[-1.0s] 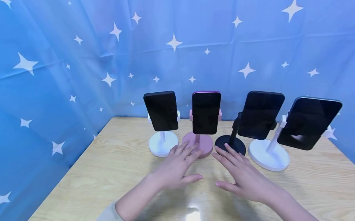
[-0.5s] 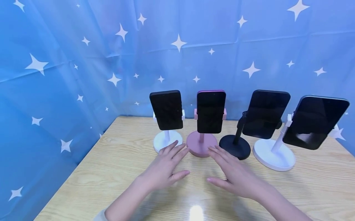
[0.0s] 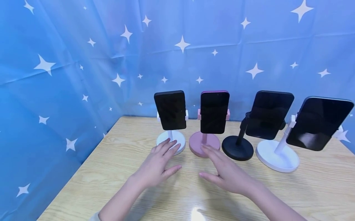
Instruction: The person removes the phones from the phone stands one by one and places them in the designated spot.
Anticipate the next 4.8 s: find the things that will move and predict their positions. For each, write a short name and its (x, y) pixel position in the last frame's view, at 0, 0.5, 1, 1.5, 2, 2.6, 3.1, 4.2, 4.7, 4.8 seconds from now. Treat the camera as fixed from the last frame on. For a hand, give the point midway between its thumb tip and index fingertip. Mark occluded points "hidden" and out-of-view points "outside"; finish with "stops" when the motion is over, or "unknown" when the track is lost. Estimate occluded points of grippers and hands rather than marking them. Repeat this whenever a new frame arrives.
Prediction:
black smartphone: (171, 110) (171, 110) (171, 110) (171, 110) (171, 110) (171, 111) (171, 111) (169, 115) (171, 120) (172, 122)
white phone stand: (170, 134) (170, 134) (170, 134) (170, 134) (170, 134) (170, 134) (169, 134) (169, 139) (170, 147) (171, 149)
left hand: (185, 156) (180, 148) (173, 140) (165, 129) (165, 119) (166, 115) (166, 116) (164, 120) (166, 128) (167, 129)
right hand: (205, 160) (200, 151) (195, 140) (191, 131) (189, 121) (188, 114) (187, 115) (187, 119) (191, 124) (192, 126)

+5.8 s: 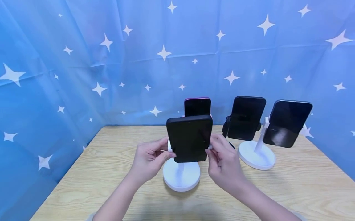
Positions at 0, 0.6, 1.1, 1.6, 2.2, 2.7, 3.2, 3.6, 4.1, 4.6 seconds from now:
black smartphone: (190, 139) (218, 146) (225, 152) (226, 156) (226, 157) (225, 156) (225, 154) stops
white phone stand: (181, 166) (199, 172) (204, 175) (204, 177) (204, 178) (201, 179) stops
left hand: (180, 149) (204, 153) (210, 160) (211, 163) (212, 159) (221, 154) (220, 158) (217, 163) (217, 165) (220, 164)
right hand: (209, 146) (234, 155) (241, 158) (242, 162) (243, 162) (226, 154) (215, 140) (219, 140) (217, 143) (215, 143)

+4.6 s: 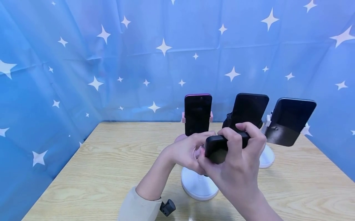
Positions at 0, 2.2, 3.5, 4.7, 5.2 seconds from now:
black smartphone: (224, 153) hidden (251, 196) (246, 197) (245, 196)
white phone stand: (199, 177) (209, 170) (176, 155) (156, 134) (155, 133)
left hand: (220, 163) (226, 158) (184, 138) (165, 114) (163, 114)

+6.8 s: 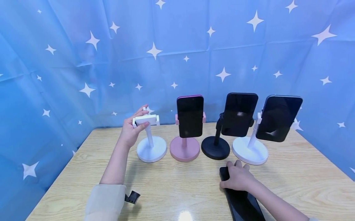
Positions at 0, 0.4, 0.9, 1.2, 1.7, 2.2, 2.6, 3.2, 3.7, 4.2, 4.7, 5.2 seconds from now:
black smartphone: (241, 196) (242, 197) (241, 197) (241, 196) (247, 194) stops
purple-edged smartphone: (190, 116) (190, 116) (190, 116) (190, 116) (190, 116) (190, 116) (190, 116) (190, 116) (190, 116) (190, 118) (191, 123) (196, 130)
pink phone stand: (185, 140) (185, 140) (185, 140) (185, 140) (185, 140) (185, 140) (185, 140) (185, 140) (186, 140) (186, 142) (186, 149) (188, 157)
left hand: (153, 118) (154, 117) (152, 118) (150, 118) (152, 133) (169, 144) (177, 129) (183, 116) (184, 117) (184, 118) (184, 126) (188, 134)
right hand: (229, 176) (228, 176) (228, 176) (227, 176) (227, 176) (222, 167) (209, 143) (206, 116) (205, 115) (205, 120) (207, 125) (212, 132)

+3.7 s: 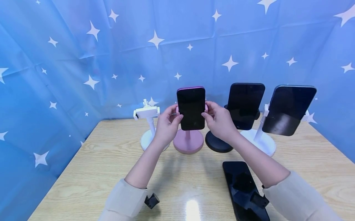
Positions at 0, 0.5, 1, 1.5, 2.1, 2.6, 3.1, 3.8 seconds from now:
purple-edged smartphone: (191, 109) (191, 111) (192, 117) (196, 124) (200, 134) (201, 137) (201, 139) (198, 137)
pink phone stand: (188, 133) (189, 135) (188, 143) (190, 151) (191, 159) (192, 161) (192, 162) (189, 163)
left hand: (186, 110) (185, 112) (185, 119) (188, 128) (190, 139) (191, 142) (190, 143) (200, 139)
right hand: (208, 108) (207, 113) (209, 119) (214, 126) (218, 137) (218, 140) (219, 142) (182, 130)

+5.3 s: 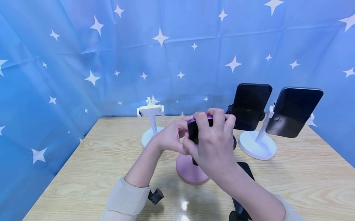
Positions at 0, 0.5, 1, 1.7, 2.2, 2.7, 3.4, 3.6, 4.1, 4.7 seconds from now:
purple-edged smartphone: (202, 139) (203, 140) (205, 142) (203, 147) (201, 157) (211, 173) (253, 184) (261, 186) (278, 194) (286, 199)
pink phone stand: (191, 161) (191, 161) (192, 161) (191, 161) (186, 166) (193, 158) (196, 154) (195, 153) (192, 144) (188, 133)
left hand: (199, 145) (200, 146) (200, 149) (207, 144) (212, 143) (213, 140) (215, 140) (213, 138) (207, 127) (204, 116)
right hand: (196, 126) (198, 127) (199, 132) (198, 136) (192, 153) (201, 168) (241, 164) (247, 164) (263, 168) (271, 174)

